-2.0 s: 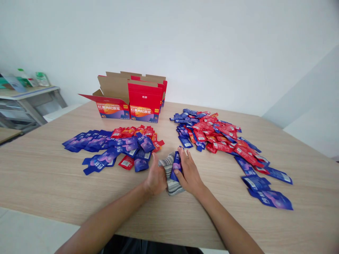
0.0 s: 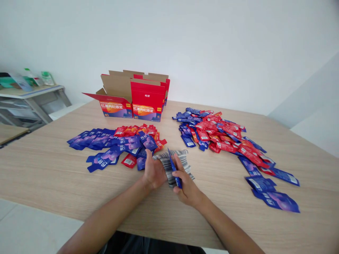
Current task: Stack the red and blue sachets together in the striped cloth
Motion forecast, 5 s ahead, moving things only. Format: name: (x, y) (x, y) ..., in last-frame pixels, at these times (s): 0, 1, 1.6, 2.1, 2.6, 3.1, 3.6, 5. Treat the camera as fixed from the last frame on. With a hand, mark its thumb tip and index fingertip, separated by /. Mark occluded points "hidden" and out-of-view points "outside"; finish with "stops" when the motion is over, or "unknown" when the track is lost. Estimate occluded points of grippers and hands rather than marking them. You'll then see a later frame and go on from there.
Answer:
striped cloth: (174, 167) hidden (174, 165) (174, 160) (157, 147) (177, 166) (181, 180) (171, 174)
blue sachet: (175, 169) (178, 159) (170, 167) (159, 145) (133, 142) stops
blue sachet: (249, 167) (249, 167) (249, 167) (249, 167) (231, 160) (204, 152) (184, 163) (175, 169)
right hand: (174, 187)/(171, 173) (174, 175)/(176, 153) (165, 191)/(169, 160) (205, 150)/(215, 140) (213, 155)/(224, 158) (198, 155)/(205, 148) (185, 155)/(185, 150) (167, 191)/(172, 158)

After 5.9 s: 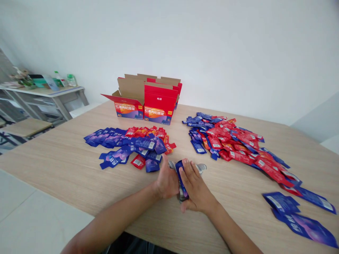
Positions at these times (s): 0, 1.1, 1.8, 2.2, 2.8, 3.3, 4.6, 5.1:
striped cloth: (181, 180) (177, 171) (187, 174) (177, 151) (165, 153) (166, 155) (181, 166) (171, 155)
blue sachet: (182, 178) (174, 154) (206, 142) (167, 160) (175, 151) (168, 160) (174, 142) (159, 144)
left hand: (165, 154)/(195, 164) (157, 143)/(176, 144) (161, 147)/(184, 152) (149, 143)/(163, 143) (152, 142)/(170, 142) (149, 142)/(171, 140) (172, 150)/(172, 148) (156, 141)/(167, 141)
right hand: (180, 209)/(179, 170) (168, 154)/(167, 139) (192, 141)/(206, 137) (157, 179)/(163, 166) (162, 163)/(164, 144) (156, 178)/(161, 146) (191, 141)/(189, 133) (193, 152)/(196, 149)

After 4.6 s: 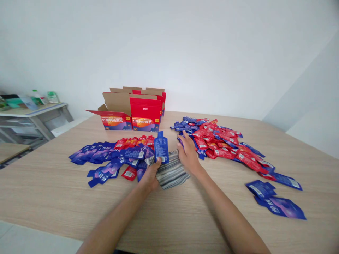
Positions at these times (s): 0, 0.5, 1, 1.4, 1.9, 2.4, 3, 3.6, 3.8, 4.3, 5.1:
striped cloth: (172, 171) (162, 161) (170, 171) (159, 166) (173, 168) (174, 162) (166, 157) (161, 164) (165, 161) (159, 166) (161, 171)
blue sachet: (162, 149) (148, 153) stops
blue sachet: hidden (185, 148) (181, 153) (159, 154) (159, 155) (150, 162) (158, 172) (158, 170) (158, 172) (170, 192) (174, 193)
left hand: (161, 157)/(162, 155) (146, 151)/(156, 149) (156, 156)/(168, 157) (145, 152)/(163, 151) (145, 155)/(163, 152) (140, 156)/(159, 153) (137, 154)/(158, 148) (140, 151)/(163, 149) (138, 152)/(162, 149) (146, 155)/(168, 152) (174, 175)/(174, 168)
right hand: (178, 145)/(176, 139) (183, 156)/(186, 152) (188, 148)/(186, 149) (160, 162)/(161, 156) (153, 172)/(155, 153) (149, 176)/(146, 157) (146, 197)/(150, 166) (148, 194)/(153, 157) (147, 197)/(153, 158) (154, 167)/(160, 151) (159, 159)/(163, 160)

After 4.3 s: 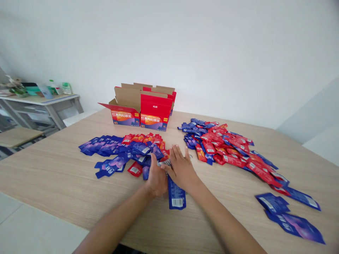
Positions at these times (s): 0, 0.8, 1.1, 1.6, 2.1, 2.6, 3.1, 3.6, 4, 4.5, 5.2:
striped cloth: (166, 165) (169, 171) (184, 193) (169, 176) (176, 176) (178, 177) (179, 164) (181, 164) (186, 167) (183, 189) (172, 164)
blue sachet: (176, 193) (183, 194) (187, 183) (171, 156) (178, 149) (181, 146) (157, 152) (158, 154) (162, 151) (174, 151) (160, 147)
left hand: (154, 152)/(176, 152) (182, 176)/(181, 169) (187, 176)/(184, 171) (159, 151)/(173, 151) (159, 151)/(177, 153) (156, 151)/(180, 155) (149, 153)/(169, 153) (146, 150)/(167, 151) (148, 151)/(171, 150) (162, 155)/(182, 159) (163, 151)/(162, 148)
right hand: (161, 165)/(168, 150) (166, 158)/(170, 159) (175, 151)/(179, 153) (166, 158)/(168, 143) (173, 154)/(172, 142) (176, 152)/(176, 138) (161, 166)/(156, 154) (160, 169)/(155, 155) (160, 166)/(161, 152) (154, 172)/(169, 147) (189, 148)/(189, 144)

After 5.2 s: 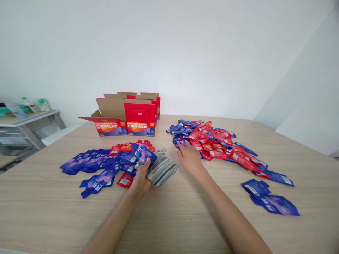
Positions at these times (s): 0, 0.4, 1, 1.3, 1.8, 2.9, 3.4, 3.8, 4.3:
striped cloth: (162, 169) (156, 166) (172, 181) (170, 176) (167, 175) (176, 194) (175, 189) (167, 185) (168, 189)
red sachet: (188, 151) (188, 150) (182, 156) (184, 155) (175, 150) (167, 161) (172, 153) (154, 164) (155, 165)
left hand: (151, 158)/(151, 154) (140, 155)/(151, 153) (159, 165)/(167, 162) (155, 165)/(167, 163) (150, 158)/(167, 160) (157, 163)/(177, 172) (153, 161)/(177, 169) (142, 160)/(160, 157) (142, 160)/(165, 156)
right hand: (177, 151)/(176, 146) (184, 161)/(186, 156) (186, 155)/(186, 151) (177, 162)/(179, 156) (183, 143)/(176, 144) (162, 167)/(164, 158) (173, 149)/(170, 153) (151, 170)/(153, 169) (153, 168)/(150, 158)

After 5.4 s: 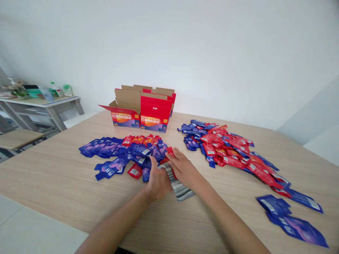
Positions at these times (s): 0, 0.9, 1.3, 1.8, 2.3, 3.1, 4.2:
striped cloth: (180, 185) (185, 168) (176, 160) (183, 167) (167, 171) (161, 161) (166, 156)
red sachet: (171, 158) (166, 168) (159, 165) (163, 163) (167, 161) (164, 162) (160, 173)
left hand: (157, 155)/(181, 156) (152, 155)/(176, 155) (143, 153)/(166, 152) (153, 156)/(173, 157) (149, 152)/(170, 150) (141, 148)/(162, 144) (137, 150)/(159, 147)
right hand: (170, 162)/(165, 153) (156, 186)/(159, 153) (160, 182)/(155, 159) (164, 169)/(159, 152) (168, 165)/(164, 155) (152, 193)/(160, 155) (156, 188)/(151, 166)

